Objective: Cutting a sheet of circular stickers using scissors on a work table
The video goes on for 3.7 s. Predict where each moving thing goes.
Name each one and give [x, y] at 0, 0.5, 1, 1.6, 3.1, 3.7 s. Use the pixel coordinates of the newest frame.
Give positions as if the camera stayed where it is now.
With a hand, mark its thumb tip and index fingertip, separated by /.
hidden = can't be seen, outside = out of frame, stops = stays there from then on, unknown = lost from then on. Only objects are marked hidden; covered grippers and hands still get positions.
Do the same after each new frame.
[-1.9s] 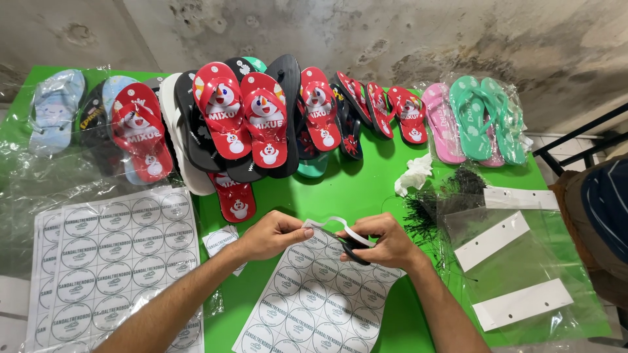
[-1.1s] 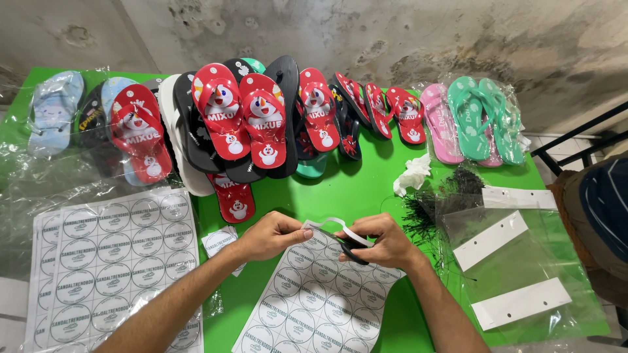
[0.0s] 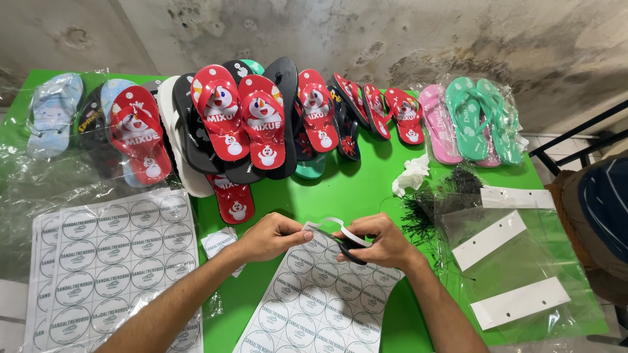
white sheet of circular stickers: [319, 299] [321, 299] [321, 299] [322, 300] [319, 299] [349, 263]
black-handled scissors: [344, 244] [344, 244] [344, 245] [343, 246] [363, 257] [433, 234]
thin white paper strip: [338, 221] [337, 222] [337, 222] [337, 223] [321, 219] hidden
left hand: [312, 235]/[287, 249] [312, 236]/[286, 250] [314, 237]/[285, 249] [313, 237]/[287, 249] [308, 232]/[313, 246] [304, 236]/[314, 235]
right hand: [334, 259]/[334, 244] [334, 258]/[333, 243] [334, 259]/[334, 245] [332, 259]/[332, 245] [353, 269]/[349, 244] [417, 251]/[424, 219]

